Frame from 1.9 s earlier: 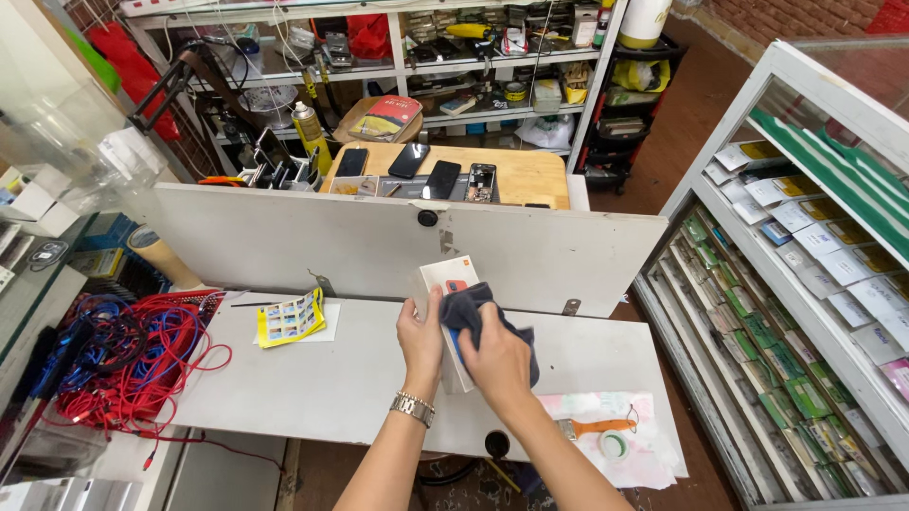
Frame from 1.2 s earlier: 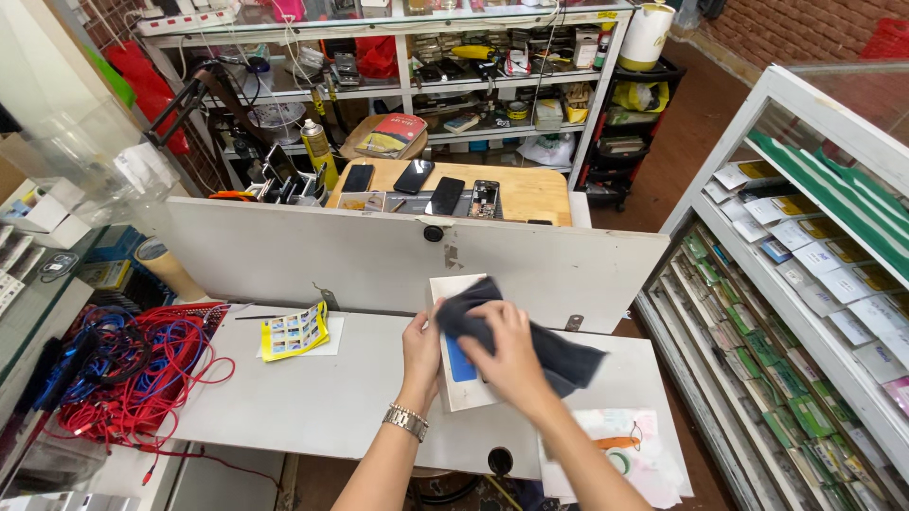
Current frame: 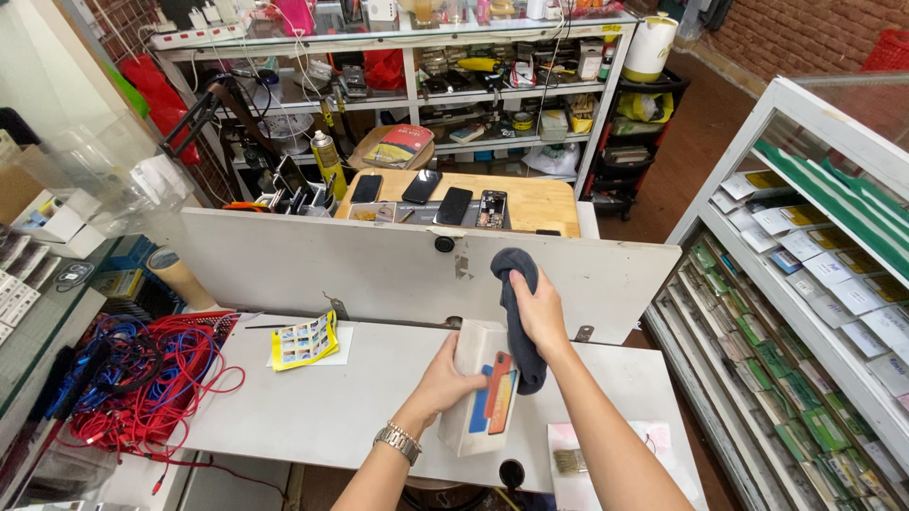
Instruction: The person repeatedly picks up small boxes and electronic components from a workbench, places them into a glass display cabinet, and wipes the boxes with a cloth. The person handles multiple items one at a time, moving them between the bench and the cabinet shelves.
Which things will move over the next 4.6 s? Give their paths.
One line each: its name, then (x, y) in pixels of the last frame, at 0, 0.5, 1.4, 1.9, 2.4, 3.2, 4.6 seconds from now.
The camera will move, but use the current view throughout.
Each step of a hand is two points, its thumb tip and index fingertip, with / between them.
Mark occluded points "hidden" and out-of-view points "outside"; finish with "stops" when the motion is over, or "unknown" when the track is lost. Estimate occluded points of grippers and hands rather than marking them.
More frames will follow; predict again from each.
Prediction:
white Redmi phone box: (484, 387) (472, 367) (421, 340) (438, 350) (423, 335) (458, 374) (401, 320)
dark gray cloth: (518, 318) (509, 362) (481, 357) (489, 340) (486, 357) (490, 312) (455, 365)
left hand: (485, 381)/(474, 340) (483, 386)/(461, 349) (389, 327)/(415, 322) (408, 328)/(425, 329) (339, 330)/(316, 349) (460, 344)/(448, 331) (378, 285)/(389, 283)
right hand: (504, 279)/(503, 280) (494, 314)/(496, 313) (480, 327)/(478, 323) (493, 299)/(492, 297) (475, 335)/(478, 320) (493, 298)/(499, 289) (452, 334)/(444, 341)

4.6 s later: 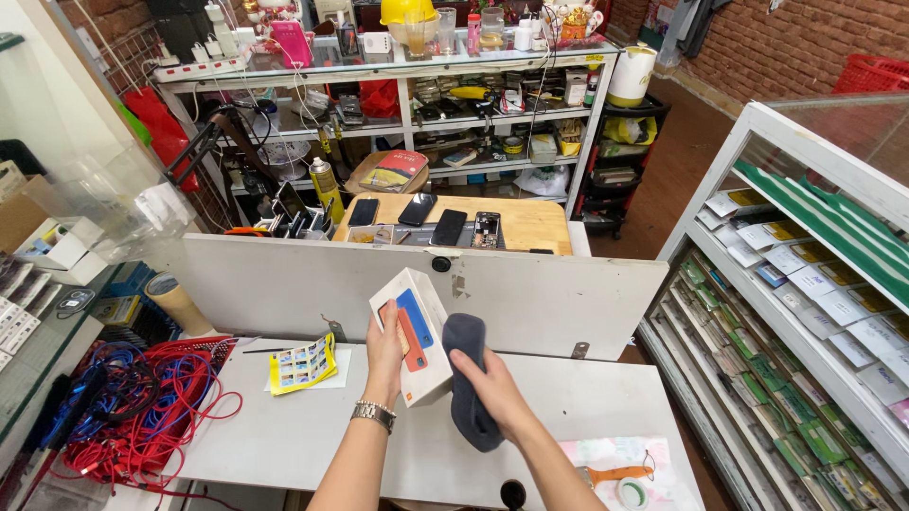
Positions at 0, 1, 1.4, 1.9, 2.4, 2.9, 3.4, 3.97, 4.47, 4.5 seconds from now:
white Redmi phone box: (413, 336) (423, 387) (423, 394) (428, 393) (418, 401) (424, 361) (400, 346) (445, 394) stops
dark gray cloth: (469, 379) (469, 315) (429, 341) (458, 327) (440, 352) (462, 347) (465, 387) (508, 372) (457, 352) (458, 352)
left hand: (390, 303)/(400, 302) (406, 340)/(436, 348) (405, 334)/(431, 336) (415, 342)/(442, 351) (406, 339)/(433, 342) (400, 317)/(409, 320) (363, 326)/(353, 333) (457, 361)/(448, 363) (437, 345)/(455, 354) (439, 347)/(456, 355)
right hand: (465, 348)/(456, 355) (460, 293)/(458, 290) (420, 339)/(412, 321) (453, 305)/(452, 300) (431, 340)/(436, 321) (452, 314)/(445, 310) (479, 345)/(464, 342) (477, 334)/(473, 323) (451, 353)/(449, 325) (453, 349)/(452, 320)

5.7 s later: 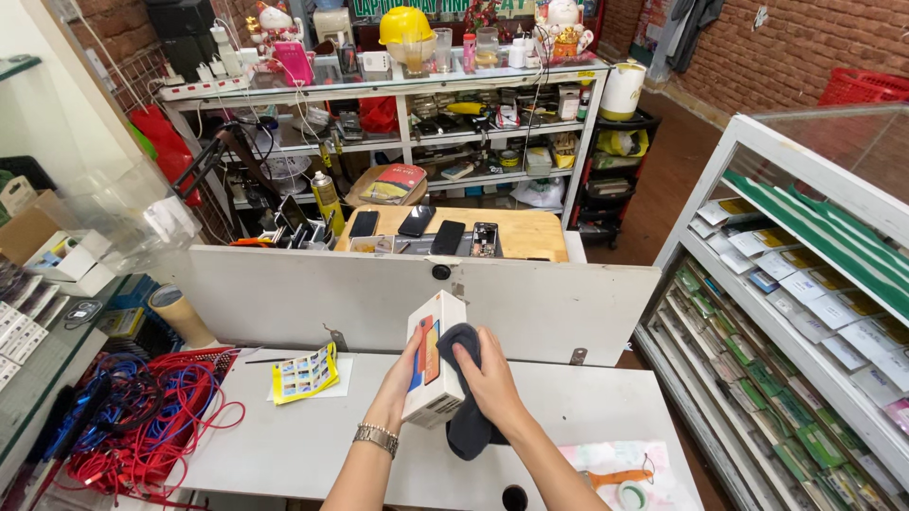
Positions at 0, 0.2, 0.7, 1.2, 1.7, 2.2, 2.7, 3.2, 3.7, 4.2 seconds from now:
white Redmi phone box: (433, 361) (429, 361) (440, 382) (452, 388) (439, 366) (437, 351) (454, 339) (460, 337) (420, 332) (460, 351)
dark gray cloth: (466, 389) (464, 410) (513, 350) (487, 369) (470, 352) (478, 350) (507, 353) (492, 347) (464, 332) (500, 347)
left hand: (419, 328)/(443, 335) (412, 329)/(438, 337) (428, 348)/(443, 360) (452, 357)/(435, 338) (456, 376)/(432, 340) (452, 367)/(433, 328) (457, 361)/(435, 322) (466, 311)/(428, 301) (395, 315)/(401, 326) (441, 322)/(421, 331)
right hand: (456, 347)/(465, 344) (454, 379)/(464, 373) (514, 311)/(514, 313) (474, 328)/(487, 324) (450, 334)/(460, 331) (467, 328)/(477, 332) (515, 321)/(516, 322) (489, 321)/(478, 314) (468, 332)/(469, 315) (493, 320)/(488, 309)

